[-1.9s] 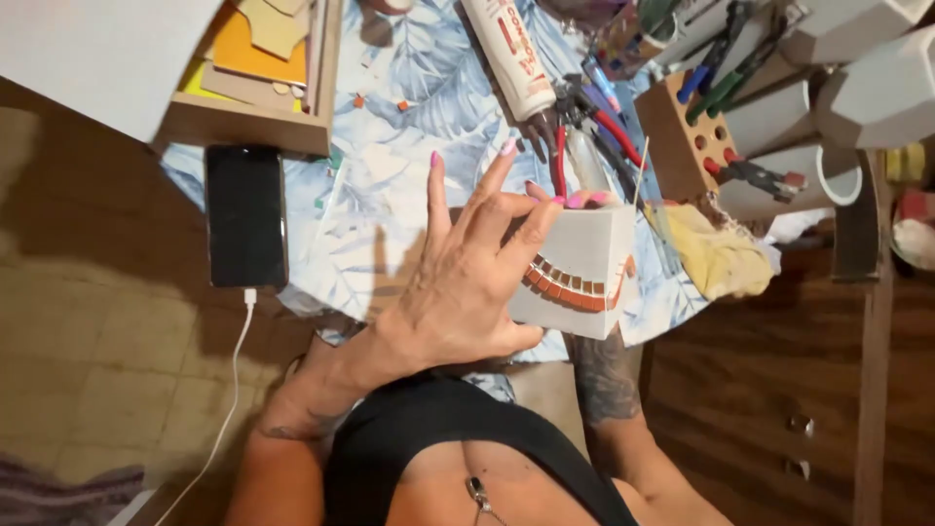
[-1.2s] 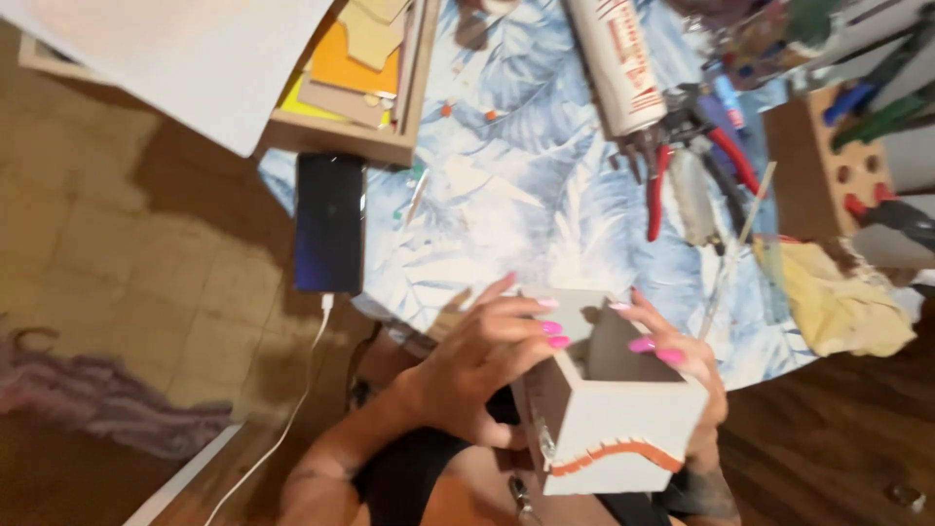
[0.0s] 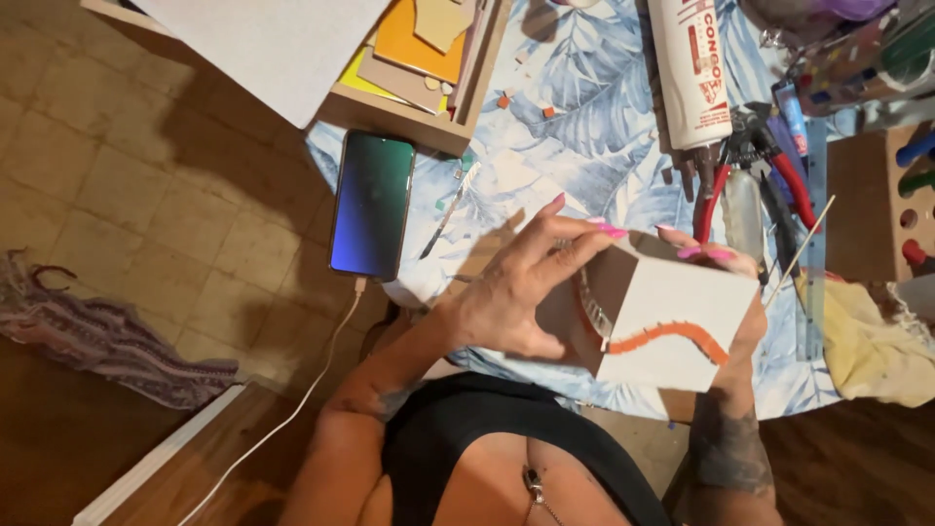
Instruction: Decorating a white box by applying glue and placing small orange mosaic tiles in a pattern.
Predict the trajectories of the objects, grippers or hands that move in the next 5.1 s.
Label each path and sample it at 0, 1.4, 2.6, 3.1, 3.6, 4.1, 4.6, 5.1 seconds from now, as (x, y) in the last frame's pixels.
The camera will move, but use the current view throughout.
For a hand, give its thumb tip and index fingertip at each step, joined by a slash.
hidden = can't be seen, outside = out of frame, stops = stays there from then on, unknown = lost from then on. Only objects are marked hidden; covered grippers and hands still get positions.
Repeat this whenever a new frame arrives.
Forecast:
white box with orange mosaic tiles: (650, 314) (673, 312) (679, 323) (650, 307) (666, 317) (682, 321) (684, 316) (673, 320)
long thin wooden skewer: (793, 260) (793, 260) (793, 260) (793, 260) (886, 453) outside outside outside
left hand: (583, 346)/(607, 234) (605, 334)/(650, 227) (633, 345)/(707, 275) (614, 343)/(686, 258) (631, 351)/(714, 281) (638, 343)/(731, 285) (641, 358)/(736, 284) (640, 354)/(728, 285)
right hand: (693, 331)/(681, 299) (691, 313)/(705, 278) (689, 286)/(745, 230) (722, 328)/(762, 341) (852, 418)/(848, 422) (732, 396)/(737, 389) (730, 398)/(724, 395) (719, 394)/(717, 391)

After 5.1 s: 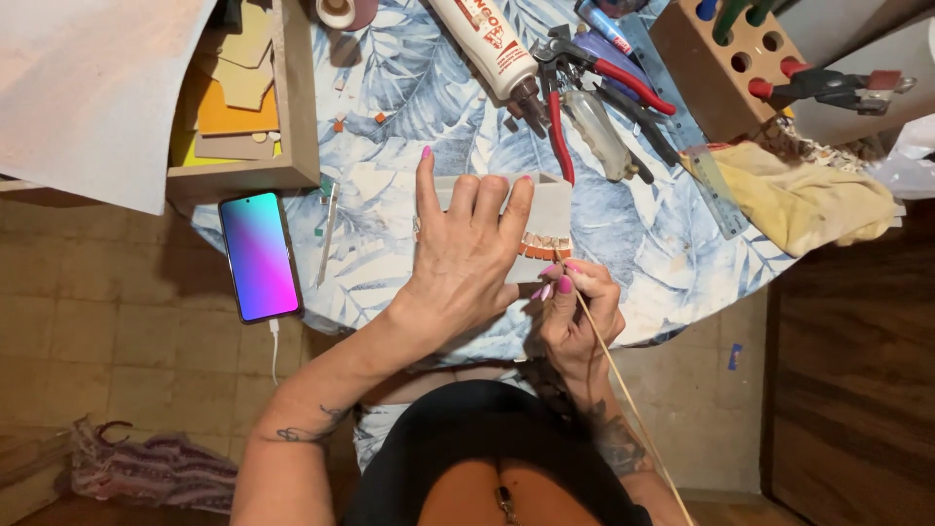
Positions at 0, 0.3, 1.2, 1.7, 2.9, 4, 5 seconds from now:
long thin wooden skewer: (625, 392) (618, 392) (599, 389) (601, 389) (612, 415) stops

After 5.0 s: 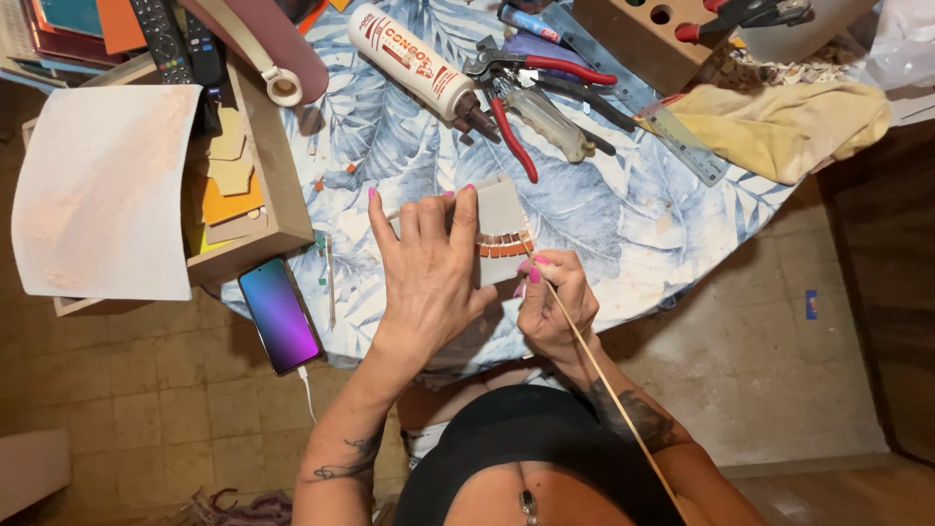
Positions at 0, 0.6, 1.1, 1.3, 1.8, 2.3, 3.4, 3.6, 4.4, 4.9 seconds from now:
white box with orange mosaic tiles: (476, 235) (476, 237) (471, 240) (467, 242) (468, 241) (468, 241) (462, 245) stops
long thin wooden skewer: (606, 384) (604, 384) (603, 377) (600, 378) (599, 380) (602, 380) (596, 355) (633, 384) (638, 382) (641, 380)
left hand: (479, 289)/(468, 187) (476, 287)/(468, 189) (481, 293)/(462, 191) (481, 295)/(460, 195) (481, 292)/(462, 193) (481, 293)/(461, 194) (468, 288)/(458, 196) stops

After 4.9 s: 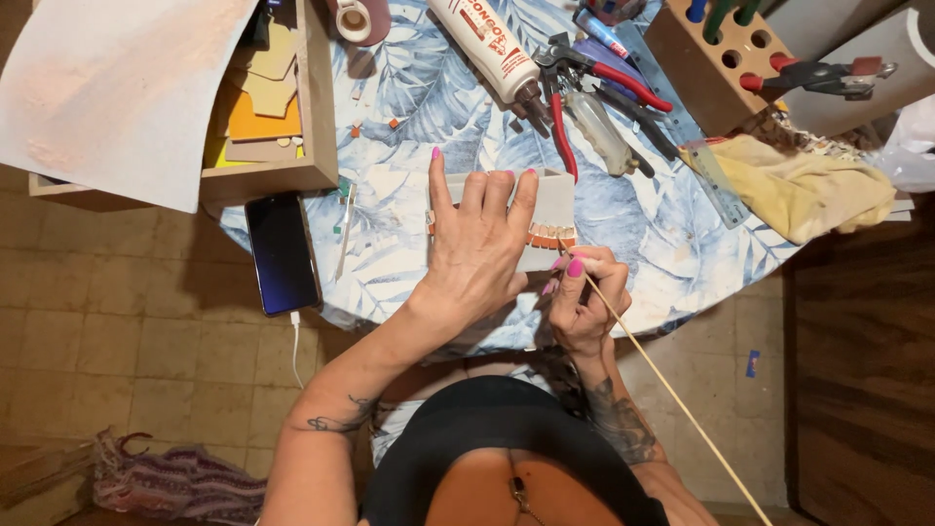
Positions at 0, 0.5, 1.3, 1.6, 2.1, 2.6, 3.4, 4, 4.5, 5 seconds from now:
white box with orange mosaic tiles: (514, 224) (515, 219) (508, 226) (509, 227) (510, 228) (510, 229) (507, 226) (507, 227) (514, 232) (529, 245)
long thin wooden skewer: (666, 383) (668, 401) (731, 371) (727, 385) (726, 382) (708, 429) (693, 405) (681, 404) (764, 359) (820, 312)
left hand: (508, 273)/(529, 174) (504, 270)/(523, 154) (507, 273)/(519, 172) (508, 274)/(522, 173) (508, 273)/(522, 174) (506, 275)/(523, 175) (502, 278)/(520, 176) (502, 276)/(519, 177) (505, 279)/(511, 180) (518, 289)/(521, 188)
right hand: (577, 261)/(581, 270) (564, 266)/(570, 269) (574, 254)/(566, 265) (567, 255)/(563, 265) (565, 253)/(562, 265) (561, 257)/(557, 267) (557, 257)/(558, 265) (560, 260)/(557, 267) (638, 274)/(628, 274) (673, 265)/(642, 272)

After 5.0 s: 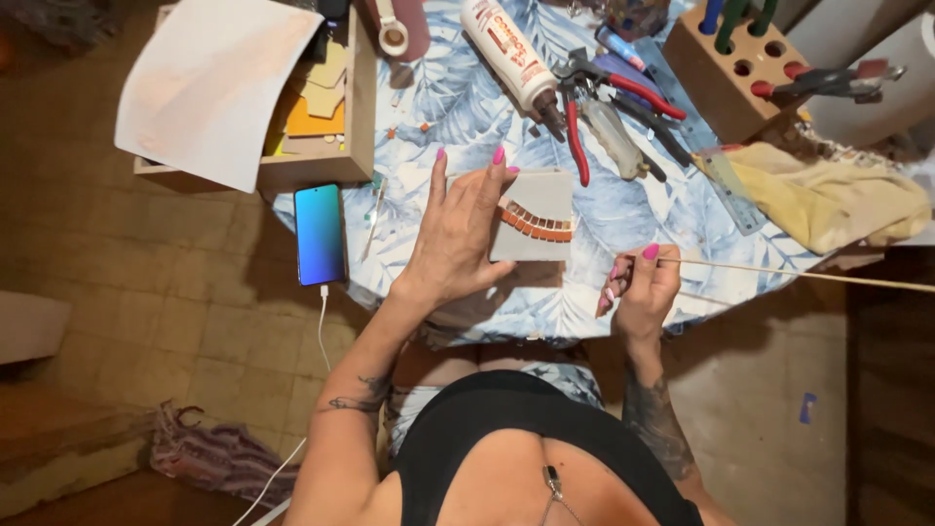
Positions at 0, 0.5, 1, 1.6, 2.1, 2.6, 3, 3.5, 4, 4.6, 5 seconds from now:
white box with orange mosaic tiles: (517, 216) (520, 221) (511, 204) (501, 208) (504, 211) (498, 209) (482, 199) (479, 205) (484, 199) (476, 204) (478, 205)
long thin wooden skewer: (774, 272) (784, 256) (761, 243) (600, 179) (600, 179) (600, 179) (600, 179) (600, 179) hidden hidden hidden
white Congo glue bottle with dark nozzle: (511, 56) (511, 56) (511, 56) (511, 56) (511, 56) (511, 56) (511, 56) (499, 40) outside (529, 80) (531, 93)
left hand: (512, 263)/(504, 156) (530, 269)/(545, 167) (490, 262)/(481, 149) (493, 270)/(449, 164) (475, 273)/(441, 163) (474, 273)/(447, 160) (474, 265)/(447, 155) (471, 276)/(431, 160) (478, 276)/(416, 160) (481, 263)/(416, 159) (484, 265)/(420, 163)
right hand: (661, 247)/(635, 256) (650, 247)/(627, 266) (641, 245)/(622, 261) (576, 263)/(624, 195) (532, 263)/(541, 165) (526, 259)/(532, 167) (561, 245)/(541, 161) (492, 89)/(534, 56) outside (495, 158)/(475, 69) (504, 179)/(467, 98)

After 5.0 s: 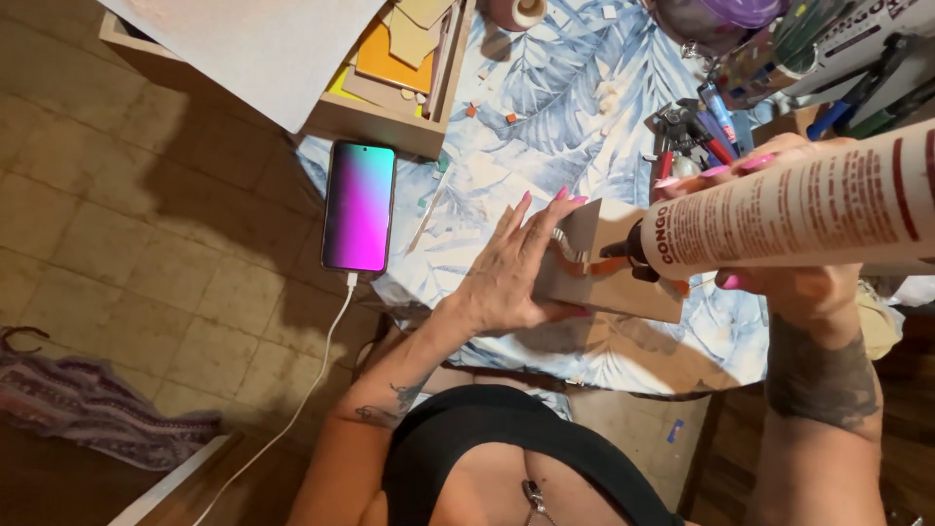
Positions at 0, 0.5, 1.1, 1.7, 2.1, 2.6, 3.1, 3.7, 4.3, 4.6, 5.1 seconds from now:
white box with orange mosaic tiles: (614, 263) (611, 262) (612, 262) (614, 263) (615, 260) (615, 261) (618, 264) (625, 262) (635, 260) stops
white Congo glue bottle with dark nozzle: (796, 205) (782, 227) (785, 239) (804, 226) (808, 219) (805, 221) (828, 223) (876, 225) (916, 220) (920, 226) outside
left hand: (585, 322)/(565, 195) (585, 321)/(565, 199) (587, 320)/(569, 201) (587, 320)/(573, 200) (590, 322)/(575, 200) (585, 317)/(573, 199) (591, 328)/(577, 202) (597, 324)/(581, 203) (603, 324)/(588, 199) stops
right hand: (724, 283)/(722, 179) (695, 282)/(741, 186) (695, 299)/(737, 196) (713, 284)/(751, 192) (713, 278)/(773, 188) (706, 275)/(763, 186) (721, 278)/(774, 186) (735, 279)/(796, 193) (776, 283)/(819, 193) (778, 289)/(827, 197) (802, 293)/(869, 201)

